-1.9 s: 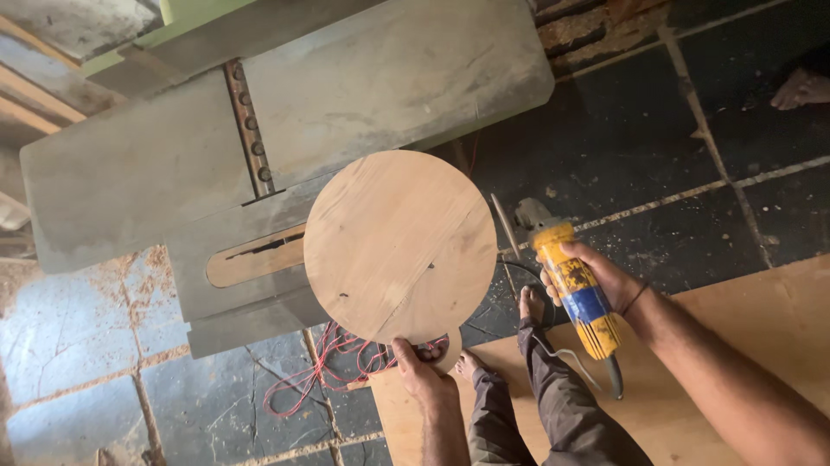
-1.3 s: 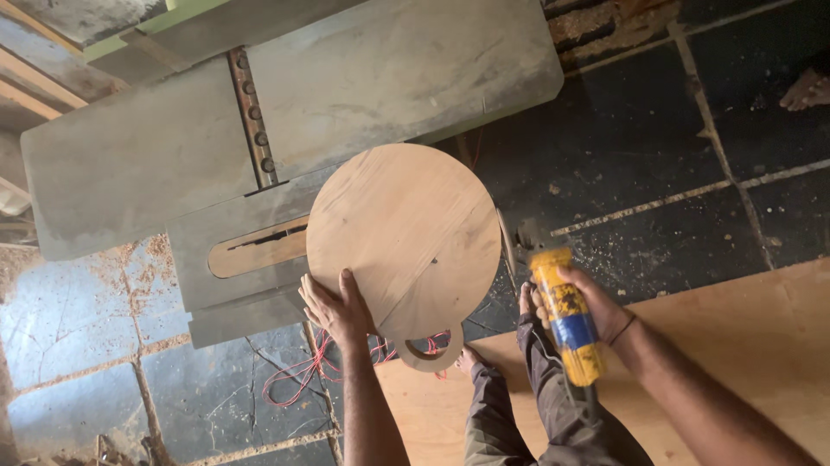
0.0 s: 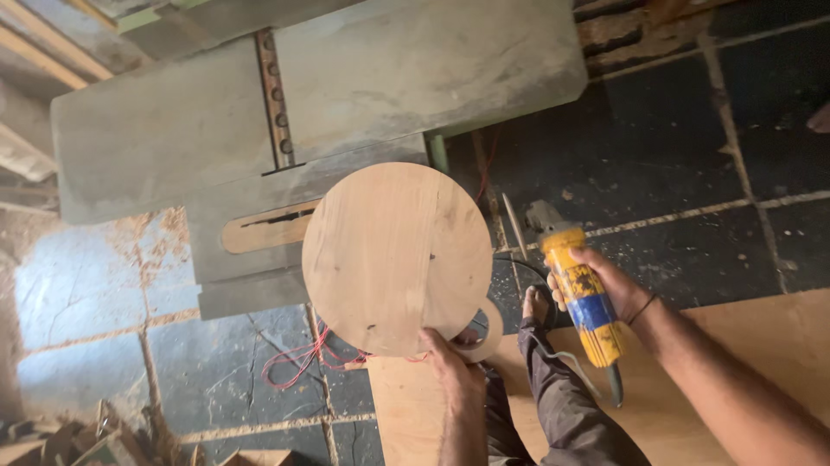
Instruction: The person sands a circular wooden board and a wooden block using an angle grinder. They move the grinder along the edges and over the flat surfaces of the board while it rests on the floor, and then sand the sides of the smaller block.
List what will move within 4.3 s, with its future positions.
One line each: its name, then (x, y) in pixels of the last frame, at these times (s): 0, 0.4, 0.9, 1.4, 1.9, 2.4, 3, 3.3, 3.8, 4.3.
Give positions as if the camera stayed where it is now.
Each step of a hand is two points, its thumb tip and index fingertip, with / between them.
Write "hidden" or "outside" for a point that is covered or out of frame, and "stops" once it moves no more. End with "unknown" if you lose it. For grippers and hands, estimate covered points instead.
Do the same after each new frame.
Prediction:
round wooden board with ring handle: (397, 259) (398, 264) (403, 258) (403, 261) (402, 260) (390, 252) (392, 256) (399, 252) (421, 251) (418, 250)
yellow angle grinder with blue tape: (581, 293) (559, 279) (570, 357) (565, 313) (600, 376) (618, 378) (610, 387) (599, 376) (586, 355) (575, 368)
left hand: (421, 330)/(439, 314) (370, 357)/(382, 341) (360, 339)/(372, 333) (356, 324)/(367, 315) (344, 327)/(355, 310) (367, 339)/(379, 316) (347, 330)/(357, 308) (383, 337)/(398, 317) (430, 340)/(451, 355) (411, 232)/(378, 211)
right hand: (573, 250)/(547, 262) (545, 239)/(526, 256) (564, 315)/(537, 323) (560, 274)/(535, 283) (595, 335)/(564, 341) (622, 336)/(588, 341) (615, 344)/(582, 346) (605, 331)/(571, 337) (590, 312)/(558, 316) (577, 326)/(548, 332)

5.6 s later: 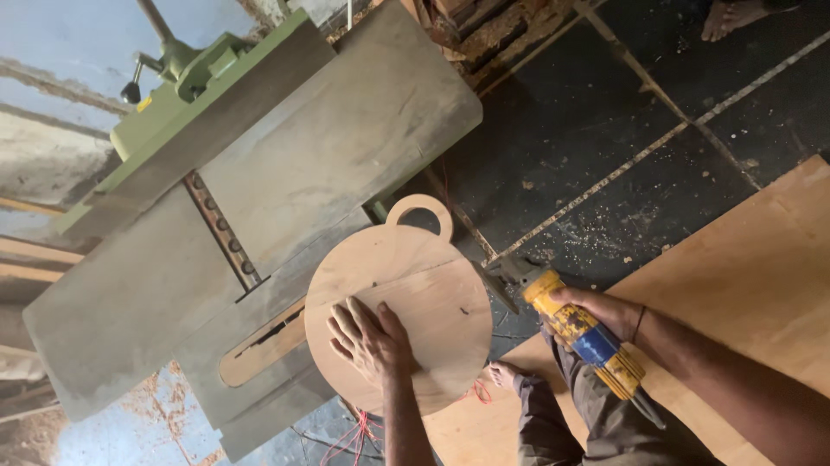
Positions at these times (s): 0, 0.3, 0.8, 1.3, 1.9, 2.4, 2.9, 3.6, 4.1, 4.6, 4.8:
round wooden board with ring handle: (398, 320) (401, 322) (399, 324) (398, 331) (404, 331) (405, 328) (401, 317) (394, 308) (396, 299) (396, 300) (397, 316)
yellow angle grinder with blue tape: (578, 329) (562, 306) (573, 378) (570, 302) (572, 301) (575, 314) (575, 357) (556, 444) (604, 416) (605, 323) (592, 294)
left hand: (384, 307)/(349, 300) (386, 309)/(350, 302) (384, 310)/(349, 303) (382, 319)/(348, 313) (387, 320)/(353, 313) (387, 317)/(354, 309) (386, 305)/(351, 297) (362, 346)/(331, 343) (353, 366)/(364, 349) (401, 381)/(416, 374) (368, 385)/(342, 399)
right hand: (553, 295)/(539, 315) (537, 274)/(527, 295) (559, 340)/(538, 350) (541, 273)/(533, 298) (541, 270)/(534, 299) (547, 282)/(538, 306) (559, 318)/(540, 334) (553, 401)/(528, 404) (599, 370)/(571, 374) (582, 285)/(562, 302) (567, 263)/(552, 282)

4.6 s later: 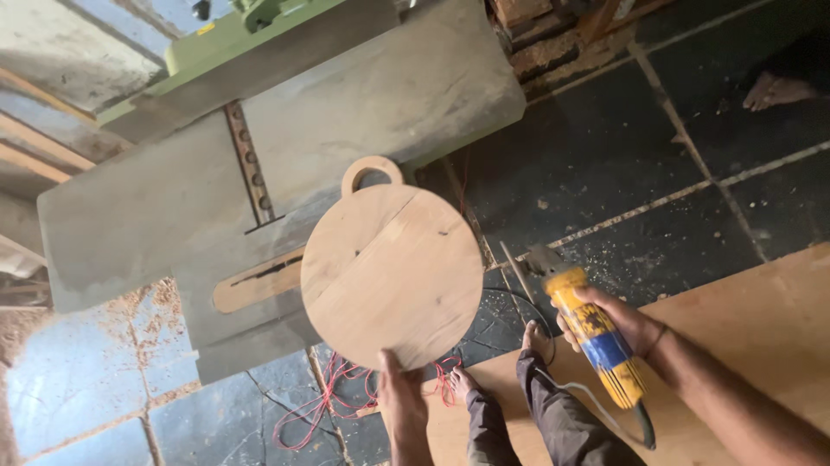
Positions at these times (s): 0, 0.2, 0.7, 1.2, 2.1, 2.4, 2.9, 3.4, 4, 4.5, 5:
round wooden board with ring handle: (392, 277) (391, 290) (396, 299) (400, 289) (405, 282) (405, 281) (405, 281) (405, 281) (401, 277) stops
yellow angle grinder with blue tape: (593, 331) (586, 302) (545, 271) (566, 329) (579, 308) (583, 300) (565, 253) (577, 340) (545, 396) (510, 444) (588, 400)
left hand: (382, 355)/(397, 352) (350, 349)/(321, 358) (381, 300)/(339, 295) (385, 292)/(345, 285) (393, 288)/(352, 283) (393, 288)/(352, 283) (393, 288)/(352, 282) (392, 283)/(351, 276) (390, 279)/(348, 271) (385, 286)/(350, 274) (359, 346)/(373, 331)
right hand: (578, 290)/(555, 305) (567, 266)/(548, 284) (521, 241)/(513, 266) (549, 291)/(531, 310) (564, 269)/(542, 286) (565, 263)/(545, 281) (542, 224)/(532, 248) (567, 297)/(543, 312) (547, 353)/(520, 356) (520, 406)/(493, 403) (589, 360)/(562, 361)

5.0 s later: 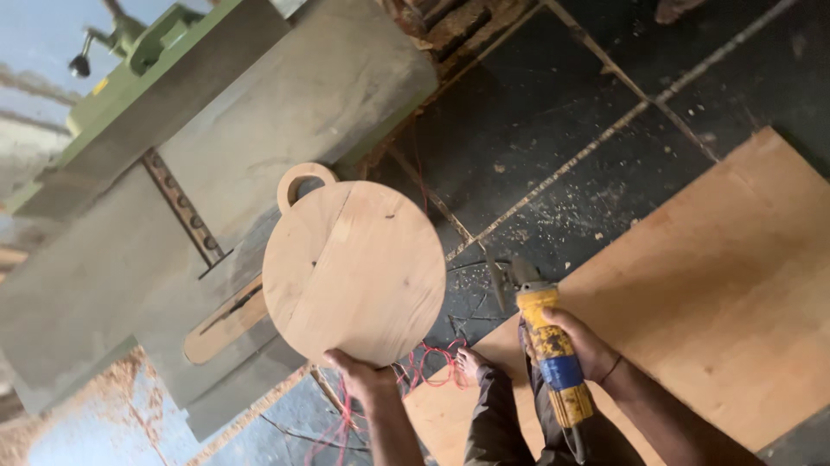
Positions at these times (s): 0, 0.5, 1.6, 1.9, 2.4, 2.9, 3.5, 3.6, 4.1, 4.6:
round wooden board with ring handle: (354, 274) (354, 253) (355, 249) (353, 246) (359, 242) (359, 252) (370, 266) (369, 267) (373, 258) (367, 255)
yellow angle grinder with blue tape: (552, 351) (539, 274) (505, 344) (482, 376) (536, 387) (571, 338) (537, 253) (529, 249) (538, 283) (538, 313)
left hand: (326, 356)/(342, 338) (335, 343)/(305, 361) (322, 273)/(283, 271) (322, 273)/(284, 273) (324, 324)/(349, 323) (349, 340)/(362, 325) (338, 339)/(352, 343) (344, 330)/(352, 330) (344, 319)/(358, 329) (347, 324)/(356, 323)
right hand: (545, 312)/(522, 319) (524, 234)/(505, 254) (503, 302)/(481, 310) (487, 338)/(464, 338) (537, 349)/(513, 355) (562, 296)/(542, 309) (519, 220)/(507, 244) (512, 214)/(501, 239) (521, 245)/(503, 263) (526, 275)/(504, 289)

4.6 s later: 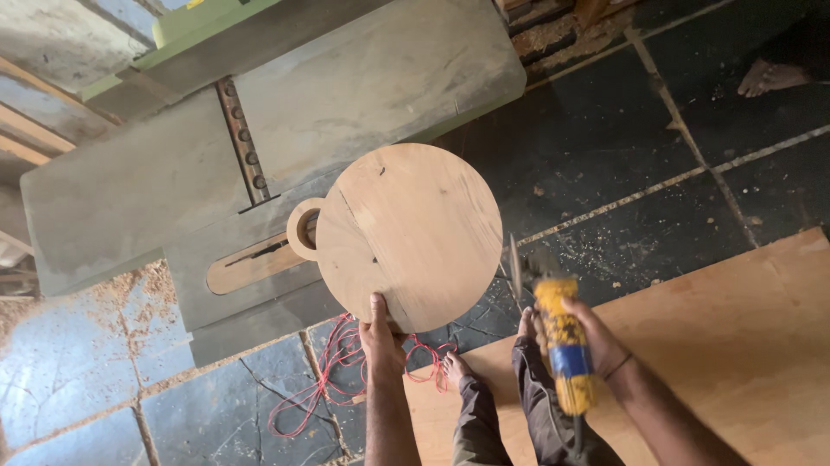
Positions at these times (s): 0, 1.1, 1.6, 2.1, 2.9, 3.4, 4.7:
yellow angle grinder with blue tape: (564, 339) (567, 341) (565, 327) (575, 321) (553, 363) (570, 297) (564, 296)
left hand: (375, 298)/(381, 300) (368, 304)/(395, 309) (354, 288)/(374, 284) (352, 302)/(371, 298) (384, 308)/(397, 296) (312, 304)/(334, 321) (348, 308)/(365, 334)
right hand: (563, 300)/(536, 307) (570, 301)/(541, 308) (567, 287)/(538, 295) (574, 282)/(547, 293) (559, 321)/(531, 329) (568, 261)/(540, 273) (561, 259)/(536, 274)

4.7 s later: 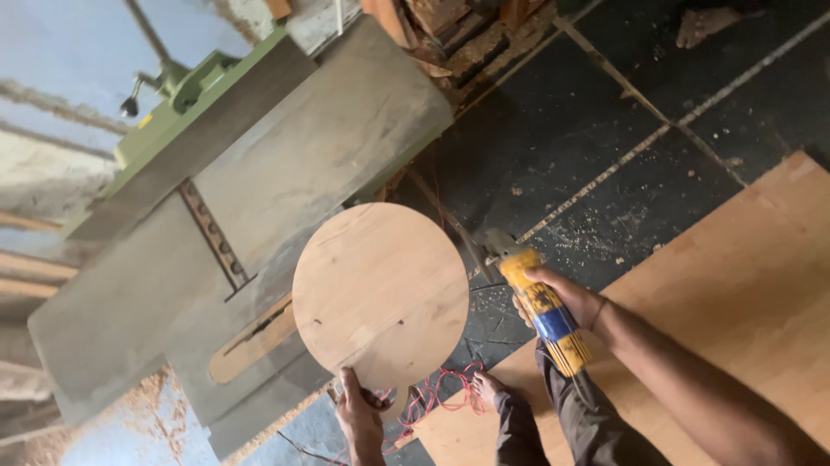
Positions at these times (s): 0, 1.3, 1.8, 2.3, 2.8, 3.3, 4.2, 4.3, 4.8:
round wooden board with ring handle: (380, 296) (382, 311) (378, 320) (375, 324) (379, 309) (383, 289) (382, 294) stops
yellow angle grinder with blue tape: (542, 307) (563, 332) (555, 345) (543, 312) (541, 347) (537, 369) (548, 344) (548, 356) (548, 326)
left hand: (344, 370)/(367, 391) (335, 374)/(362, 385) (330, 383)/(359, 393) (329, 388)/(355, 399) (333, 377)/(352, 395) (347, 365)/(368, 376) (350, 369)/(366, 393) stops
right hand: (528, 271)/(512, 290) (545, 299)/(530, 317) (536, 315)/(523, 326) (524, 283)/(512, 297) (528, 311)/(513, 328) (529, 333)/(512, 345) (537, 304)/(515, 315) (535, 316)/(514, 326) (536, 289)/(516, 302)

